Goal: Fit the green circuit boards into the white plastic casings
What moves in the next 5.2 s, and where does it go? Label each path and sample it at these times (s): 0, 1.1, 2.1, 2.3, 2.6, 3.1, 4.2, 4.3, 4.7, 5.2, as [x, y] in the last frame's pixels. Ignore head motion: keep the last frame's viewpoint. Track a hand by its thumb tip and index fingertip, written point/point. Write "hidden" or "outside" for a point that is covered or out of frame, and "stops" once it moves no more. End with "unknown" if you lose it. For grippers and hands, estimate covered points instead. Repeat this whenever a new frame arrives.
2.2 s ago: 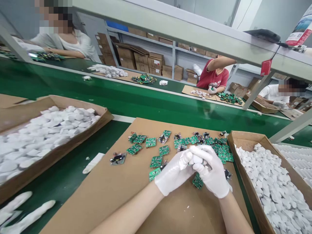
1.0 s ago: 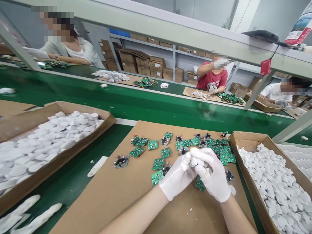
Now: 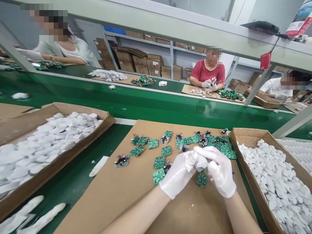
white plastic casing with circuit board: [200, 162] [208, 156] [196, 159] [200, 145] [207, 120] [237, 128] stops
green circuit board: [184, 148] [184, 148] [184, 148] [184, 148] [184, 148] [176, 138] [194, 144] [194, 143] [193, 143] [197, 145]
left hand: [200, 153]/[196, 169] [194, 147]/[191, 161] [204, 153]/[192, 164] [187, 137]/[195, 147] [177, 142]/[179, 133] [176, 151]/[185, 144] [189, 139]/[194, 135] [189, 139]/[194, 135] [189, 139]/[194, 135] [191, 142]/[198, 136]
right hand: [204, 163]/[195, 150] [195, 164]/[200, 139] [195, 160]/[198, 140] [206, 137]/[206, 128] [209, 115]/[209, 115] [205, 139]/[198, 132] [209, 146]/[205, 134] [209, 145]/[205, 134] [212, 141]/[205, 133] [204, 142]/[205, 133]

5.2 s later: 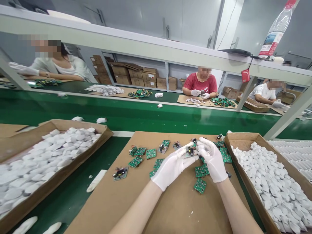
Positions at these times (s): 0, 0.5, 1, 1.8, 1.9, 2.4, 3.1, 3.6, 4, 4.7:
green circuit board: [192, 150] [191, 152] [190, 153] [194, 153] [194, 154] [195, 156] [194, 156] [192, 155] stops
white plastic casing: hidden hidden [194, 156] [196, 159] [196, 160] [195, 163] [195, 159] [192, 159] [191, 160] [189, 161]
left hand: [187, 148]/[194, 143] [190, 150]/[194, 141] [193, 155]/[195, 144] [195, 157]/[198, 146] [197, 158]/[199, 148] [200, 162]/[202, 152] [193, 154]/[199, 148] [197, 155]/[201, 149] [198, 156]/[197, 153] [195, 157]/[197, 152]
right hand: [199, 148]/[200, 139] [195, 155]/[194, 149] [197, 154]/[193, 155] [199, 151]/[199, 146] [198, 153]/[198, 148] [199, 154]/[197, 154] [198, 153]/[194, 150] [200, 155]/[195, 149] [195, 158]/[190, 154] [198, 161]/[194, 157]

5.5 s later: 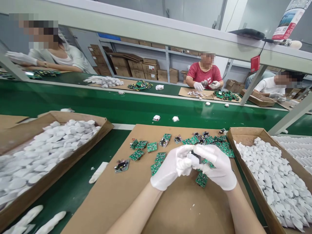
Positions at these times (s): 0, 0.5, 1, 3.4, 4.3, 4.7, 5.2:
green circuit board: [196, 156] [197, 159] [200, 154] [203, 160] [192, 158] [192, 159] [195, 161]
white plastic casing: [192, 160] [190, 159] [193, 157] [197, 160] [196, 156] stops
left hand: [195, 157]/[197, 156] [197, 157]/[189, 162] [199, 151]/[195, 163] [188, 151]/[198, 157] [195, 149]/[194, 160] [194, 151]/[193, 161] [199, 154]/[197, 159]
right hand: [196, 162]/[195, 148] [190, 165]/[188, 151] unknown

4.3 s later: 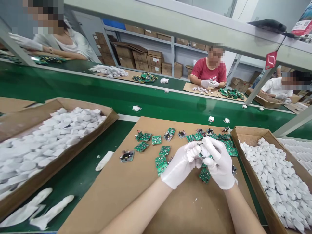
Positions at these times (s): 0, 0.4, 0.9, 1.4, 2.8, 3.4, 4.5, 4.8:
left hand: [204, 145]/[202, 156] [203, 147]/[200, 157] [208, 150]/[204, 155] [202, 147]/[205, 156] [202, 144]/[205, 152] [205, 144]/[197, 160] [202, 145]/[200, 160] [210, 144]/[200, 157]
right hand: [207, 164]/[206, 140] [202, 157]/[202, 141] [204, 155]/[211, 133] [203, 161]/[208, 136] [199, 161]/[206, 140] [196, 162]/[214, 132] [206, 161]/[204, 137] [202, 154]/[201, 141]

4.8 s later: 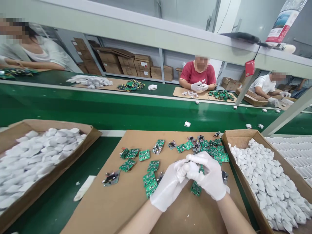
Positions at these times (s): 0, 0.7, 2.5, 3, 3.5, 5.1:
green circuit board: hidden hidden [202, 196] [201, 209] [210, 200] hidden
white plastic casing: [193, 169] [194, 179] hidden [209, 202] [217, 187] [211, 129]
left hand: [195, 162]/[187, 175] [178, 159]/[185, 169] [184, 173]/[180, 173] [182, 179]/[188, 180] [192, 161]/[198, 184] [181, 148]/[179, 139]
right hand: [189, 171]/[188, 157] [187, 183]/[181, 159] unknown

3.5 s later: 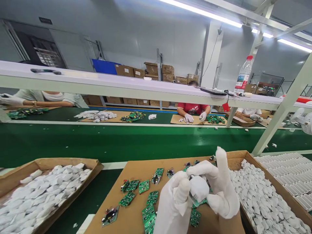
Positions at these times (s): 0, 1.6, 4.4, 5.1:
white plastic casing: [199, 189] [203, 154] hidden hidden
green circuit board: hidden [187, 174] [197, 182] [204, 176]
left hand: [187, 176]/[192, 196] [180, 174]/[178, 166] [208, 190]/[205, 171] [203, 170]/[209, 166]

